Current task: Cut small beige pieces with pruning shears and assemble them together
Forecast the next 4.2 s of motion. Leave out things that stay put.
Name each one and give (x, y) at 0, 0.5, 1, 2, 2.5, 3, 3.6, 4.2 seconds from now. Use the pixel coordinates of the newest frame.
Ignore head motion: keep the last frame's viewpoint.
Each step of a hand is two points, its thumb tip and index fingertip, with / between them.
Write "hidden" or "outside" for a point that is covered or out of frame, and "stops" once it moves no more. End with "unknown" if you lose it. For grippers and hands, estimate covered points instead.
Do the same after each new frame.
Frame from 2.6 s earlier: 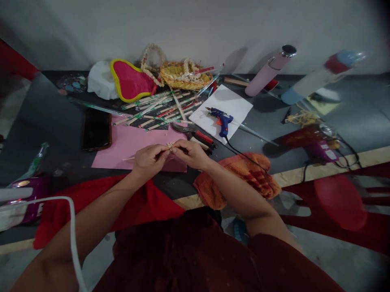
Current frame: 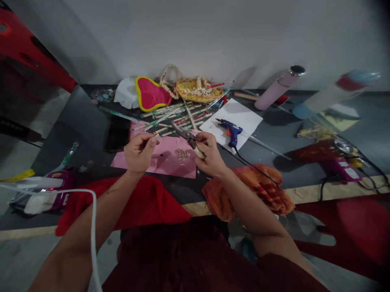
pruning shears with red and white handles: (191, 141) (188, 142) (183, 145) (182, 148) (183, 150) (183, 150) (190, 146) (190, 144)
thin wooden stick: (156, 138) (161, 140) (158, 139) (163, 145) (162, 146) (162, 145) (169, 146) (168, 143)
left hand: (156, 139)/(156, 139) (161, 143)/(160, 142) (159, 141)/(160, 140) (167, 147)/(169, 149) (166, 149)/(169, 154) (167, 148)/(168, 156) (169, 151)/(170, 157) (168, 149)/(171, 150)
right hand: (197, 157)/(189, 148) (197, 156)/(186, 143) (195, 159)/(184, 147) (187, 159)/(186, 139) (190, 159)/(185, 142) (192, 159)/(184, 144) (194, 156)/(189, 136) (195, 154)/(191, 140)

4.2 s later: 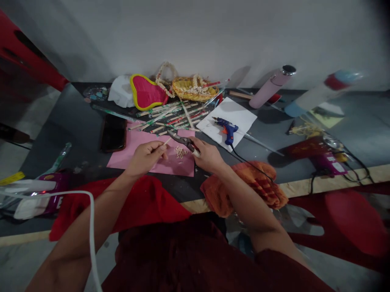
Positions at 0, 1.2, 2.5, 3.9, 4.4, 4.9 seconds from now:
thin wooden stick: (166, 142) (165, 142) (170, 154) (167, 145) (169, 154) (167, 146)
left hand: (166, 148)/(169, 149) (166, 148)/(168, 145) (170, 156)/(170, 164) (168, 148)/(169, 153) (171, 156)/(170, 165) (168, 150)/(168, 155)
right hand: (193, 152)/(189, 139) (193, 153)/(189, 137) (197, 154)/(187, 138) (195, 152)/(188, 139) (199, 157)/(186, 137) (193, 155)/(186, 142)

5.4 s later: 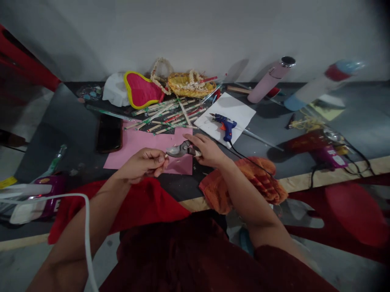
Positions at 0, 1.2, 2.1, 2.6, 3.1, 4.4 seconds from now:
pruning shears with red and white handles: (188, 148) (202, 132) stops
thin wooden stick: (166, 155) (173, 152) (171, 149) (170, 149) (171, 151) (175, 154)
left hand: (167, 159)/(164, 168) (170, 154)/(172, 153) (168, 151)/(170, 148) (168, 152)/(170, 149) (169, 153)/(171, 151) (174, 156)/(176, 153)
right hand: (198, 155)/(184, 135) (191, 141)/(187, 143) (188, 148)/(183, 148) (191, 146)/(184, 145) (190, 148)/(186, 148) (181, 156)/(179, 151)

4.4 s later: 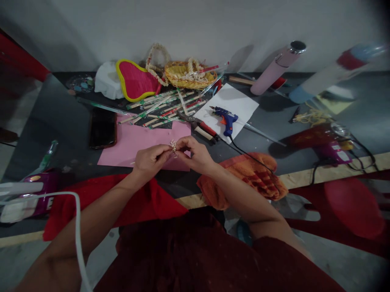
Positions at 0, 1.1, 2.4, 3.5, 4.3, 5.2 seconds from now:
pruning shears with red and white handles: (200, 127) (200, 127) (200, 127) (200, 127) (200, 127) (219, 109)
thin wooden stick: (171, 150) (172, 149) (172, 151) (171, 152) (162, 143) (157, 139)
left hand: (171, 153)/(173, 149) (170, 152)/(172, 150) (171, 154)/(173, 151) (169, 155)/(171, 152) (161, 146)/(161, 144) (158, 142)/(159, 145)
right hand: (177, 153)/(176, 147) (174, 153)/(173, 154) (177, 151)/(174, 156) (175, 151)/(175, 158) (185, 142)/(179, 140) (207, 124)/(206, 118)

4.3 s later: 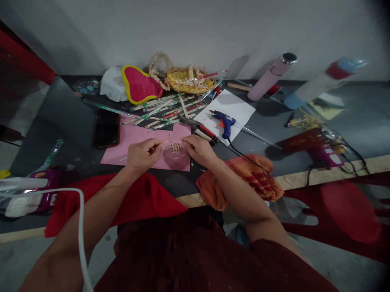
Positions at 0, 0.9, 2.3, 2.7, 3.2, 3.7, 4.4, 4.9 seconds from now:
pruning shears with red and white handles: (199, 128) (218, 112) (176, 142) (176, 142) (176, 144) (178, 147) (181, 140) (183, 140)
thin wooden stick: (163, 143) (160, 138) (154, 138) (154, 138) (154, 140) (157, 147) (161, 139) (163, 144)
left hand: (163, 145)/(162, 144) (160, 141)/(161, 145) (158, 140)/(159, 143) (160, 141)/(161, 145) (161, 143)/(161, 149) (164, 148)/(166, 152) (164, 143)/(163, 142) (163, 144)/(164, 150)
right hand: (185, 142)/(180, 141) (206, 126)/(206, 120) (185, 156)/(177, 147) (184, 156)/(178, 149) (182, 155)/(176, 139) (183, 155)/(176, 135) (187, 149)/(181, 135) (190, 150)/(181, 132)

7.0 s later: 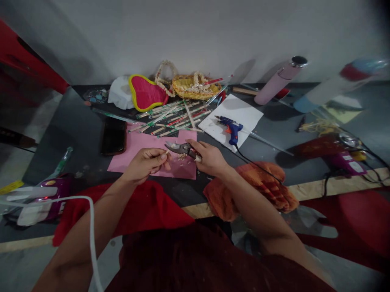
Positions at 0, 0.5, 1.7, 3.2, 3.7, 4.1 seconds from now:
pruning shears with red and white handles: (187, 149) (188, 147) (189, 149) (201, 141) stops
thin wooden stick: (167, 152) (168, 149) (168, 151) (179, 157) (180, 161) (181, 160)
left hand: (170, 155)/(171, 160) (169, 154)/(172, 154) (169, 155)/(174, 155) (175, 161)/(178, 158) (174, 163)/(181, 160) (174, 164)/(182, 160)
right hand: (194, 157)/(186, 141) (193, 156)/(187, 139) (196, 157)/(188, 141) (191, 151)/(188, 155) (185, 158)/(186, 167) (187, 158)/(187, 167)

